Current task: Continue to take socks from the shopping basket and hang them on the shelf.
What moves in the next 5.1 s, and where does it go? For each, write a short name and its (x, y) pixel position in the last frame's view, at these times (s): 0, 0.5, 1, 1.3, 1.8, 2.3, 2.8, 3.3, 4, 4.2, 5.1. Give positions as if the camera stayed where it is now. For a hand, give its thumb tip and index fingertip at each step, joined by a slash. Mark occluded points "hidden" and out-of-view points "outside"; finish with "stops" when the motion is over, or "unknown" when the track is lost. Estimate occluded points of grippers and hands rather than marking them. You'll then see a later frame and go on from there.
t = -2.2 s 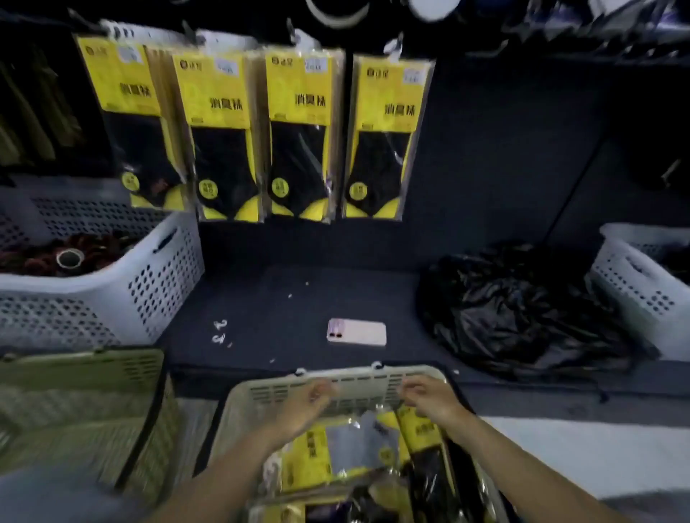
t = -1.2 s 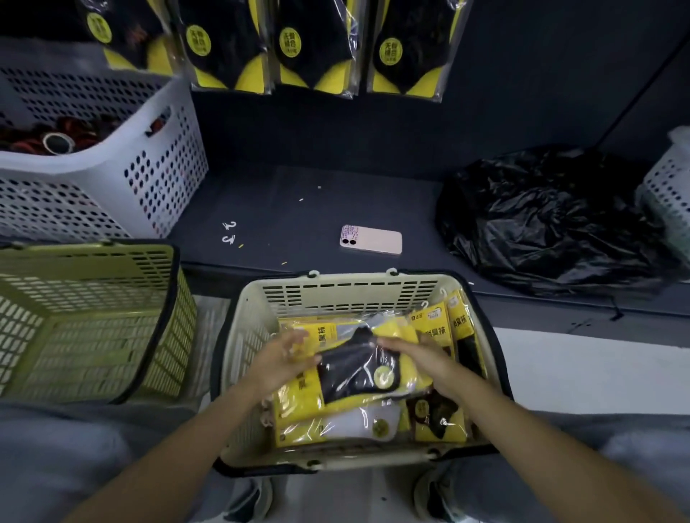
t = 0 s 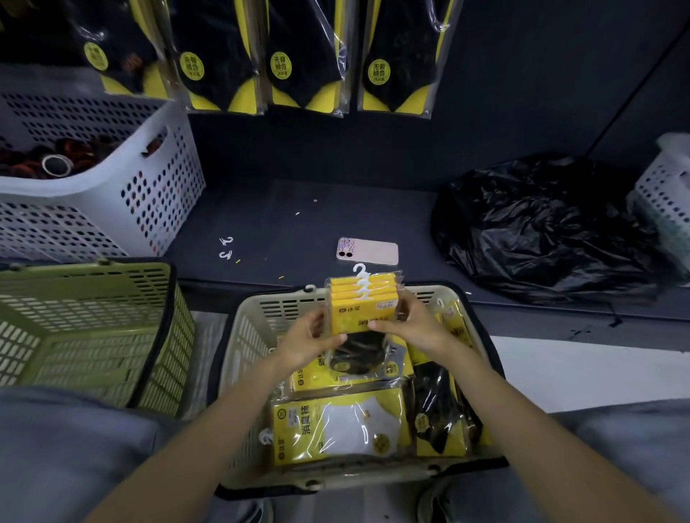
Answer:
yellow pack of black socks, red logo: (362, 324) (367, 268) (447, 69) (457, 16) outside outside outside outside hidden hidden hidden
yellow pack of black socks, yellow logo: hidden hidden hidden hidden hidden hidden hidden hidden (324, 13) (326, 78) (320, 58)
left hand: (346, 338)/(343, 312) (353, 258)/(348, 236) outside outside outside outside outside outside outside outside outside
right hand: (365, 323)/(375, 289) (383, 244)/(399, 240) outside outside outside outside outside outside/(451, 5) outside outside outside

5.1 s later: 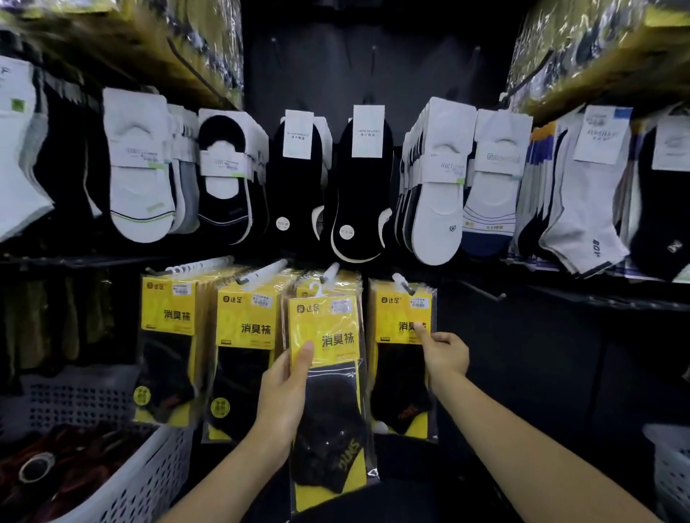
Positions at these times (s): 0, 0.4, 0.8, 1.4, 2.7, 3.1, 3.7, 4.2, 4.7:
yellow pack of black socks, red logo: (403, 361) (403, 342) (440, 329) (440, 329) hidden hidden hidden hidden hidden
yellow pack of black socks, yellow logo: (329, 399) (346, 407) (394, 407) (389, 465) (410, 381) (403, 357) (394, 343) stops
left hand: (311, 343)/(314, 340) (335, 354)/(345, 354) (381, 357)/(385, 352) (404, 383)/(409, 378) (387, 349)/(375, 332) (377, 390)/(362, 375) outside outside outside
right hand: (417, 319)/(427, 335) (417, 347)/(417, 354) (426, 371)/(420, 370) (450, 358)/(439, 350) (426, 316)/(425, 312) (427, 358)/(436, 355) outside outside outside

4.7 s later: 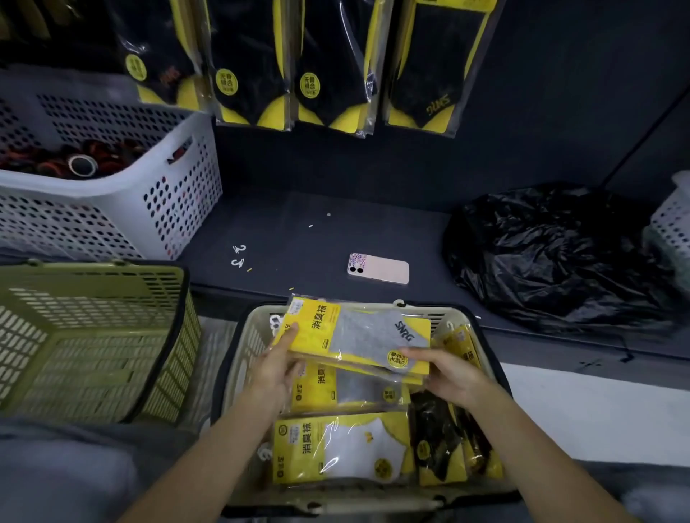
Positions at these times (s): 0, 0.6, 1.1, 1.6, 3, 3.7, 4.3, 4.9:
yellow pack of grey socks, black logo: (356, 335) (367, 346) (360, 363) (414, 118) outside outside stops
left hand: (300, 329)/(302, 336) (357, 327)/(351, 313) (349, 354)/(347, 337) (385, 172)/(368, 157) (255, 1)/(272, 22) (292, 17)/(299, 24) (297, 26)/(311, 19) (275, 19)/(287, 16)
right hand: (398, 354)/(387, 345) (379, 319)/(391, 287) (368, 339)/(377, 313) (421, 164)/(419, 178) outside (422, 14)/(415, 38) (447, 51)/(441, 50) outside

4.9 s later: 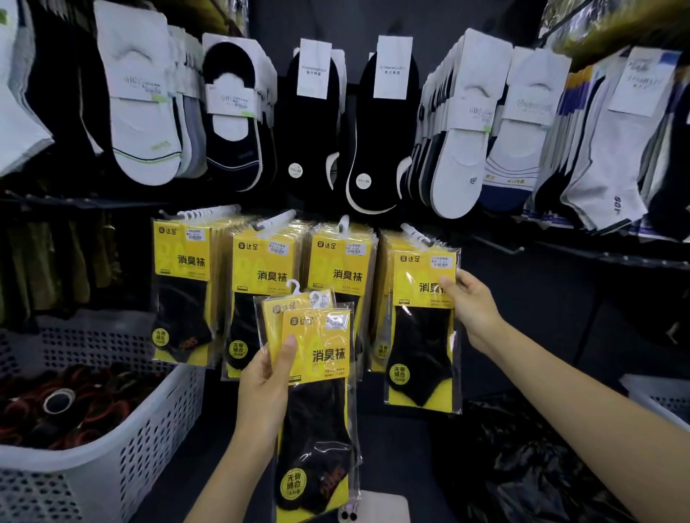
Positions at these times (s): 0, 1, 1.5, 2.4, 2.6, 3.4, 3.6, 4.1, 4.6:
yellow pack of plain black socks: (423, 329) (410, 303) (410, 303) hidden hidden hidden hidden hidden hidden
yellow pack of black socks, red logo: (315, 412) (377, 428) (446, 331) (449, 303) (449, 303) hidden hidden hidden hidden
yellow pack of plain grey socks: (282, 307) (314, 394) (321, 388) (348, 393) (368, 391) (405, 326) (406, 315) (399, 314) (399, 314)
left hand: (294, 338)/(302, 334) (311, 345)/(323, 337) (298, 335)/(314, 331) (344, 346)/(355, 339) (378, 340)/(383, 335) (400, 298)/(383, 279) (401, 305)/(380, 287) outside/(366, 517) outside
right hand: (440, 277)/(433, 271) (398, 350)/(392, 349) (459, 267)/(452, 263) (399, 340)/(390, 344) (413, 346)/(405, 340) (434, 280)/(435, 285) (438, 297)/(442, 305) outside outside

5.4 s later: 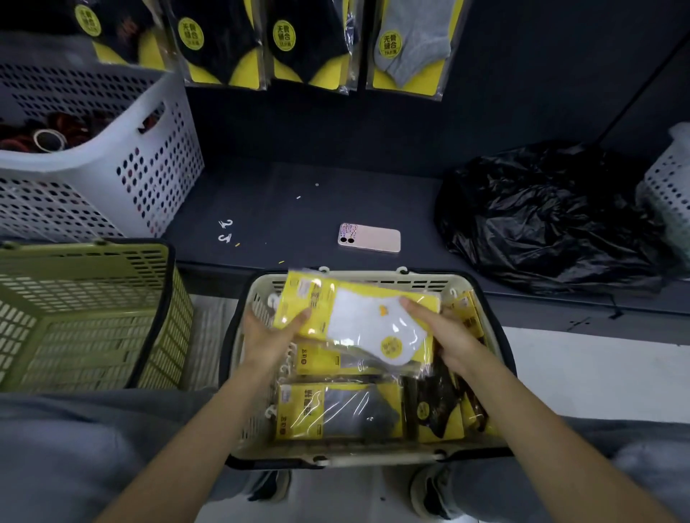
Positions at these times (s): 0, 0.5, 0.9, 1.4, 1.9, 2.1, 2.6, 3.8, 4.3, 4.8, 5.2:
yellow pack of white socks, butterfly motif: (358, 321) (347, 270) (366, 319) (369, 227) (438, 101) (472, 17) outside outside outside hidden hidden
yellow pack of plain grey socks: hidden hidden hidden hidden hidden hidden hidden (290, 56) (287, 59) (286, 42) (303, 76)
left hand: (309, 311)/(254, 302) (336, 275)/(325, 261) (356, 322)/(348, 296) (358, 199)/(355, 175) outside/(316, 4) outside outside outside outside outside outside
right hand: (397, 302)/(399, 306) (398, 276)/(407, 249) (375, 314)/(385, 284) (401, 180)/(419, 179) outside outside outside outside/(410, 1) outside outside outside

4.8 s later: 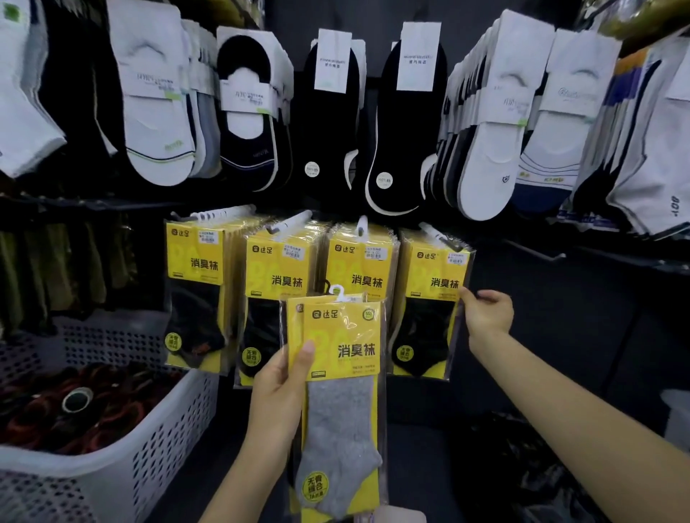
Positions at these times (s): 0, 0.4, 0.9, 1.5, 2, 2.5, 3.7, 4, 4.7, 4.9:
yellow pack of plain black socks: (429, 313) (450, 297) (450, 297) (450, 297) (450, 297) (450, 297) hidden hidden hidden hidden
yellow pack of plain grey socks: (340, 408) (353, 437) (433, 409) (377, 475) (380, 478) (405, 445) (442, 303) (442, 303) hidden hidden
yellow pack of black socks, orange logo: hidden (303, 351) (336, 407) (341, 355) (337, 361) (343, 399) (381, 437) (449, 388) (433, 325) (433, 321)
left hand: (310, 343)/(320, 337) (343, 360)/(326, 356) (312, 349)/(323, 342) (366, 382)/(352, 364) (365, 383)/(351, 363) (343, 362)/(343, 352) (379, 368)/(377, 359) (412, 373)/(403, 344) (430, 316)/(404, 296) (424, 338)/(398, 316)
right hand: (460, 286)/(475, 291) (377, 356)/(381, 339) (461, 331)/(454, 318) (421, 345)/(416, 337) (415, 347)/(414, 344) (447, 356)/(437, 353) (402, 353)/(390, 352) (486, 323)/(475, 323) (451, 278)/(449, 291) (463, 315)/(469, 319)

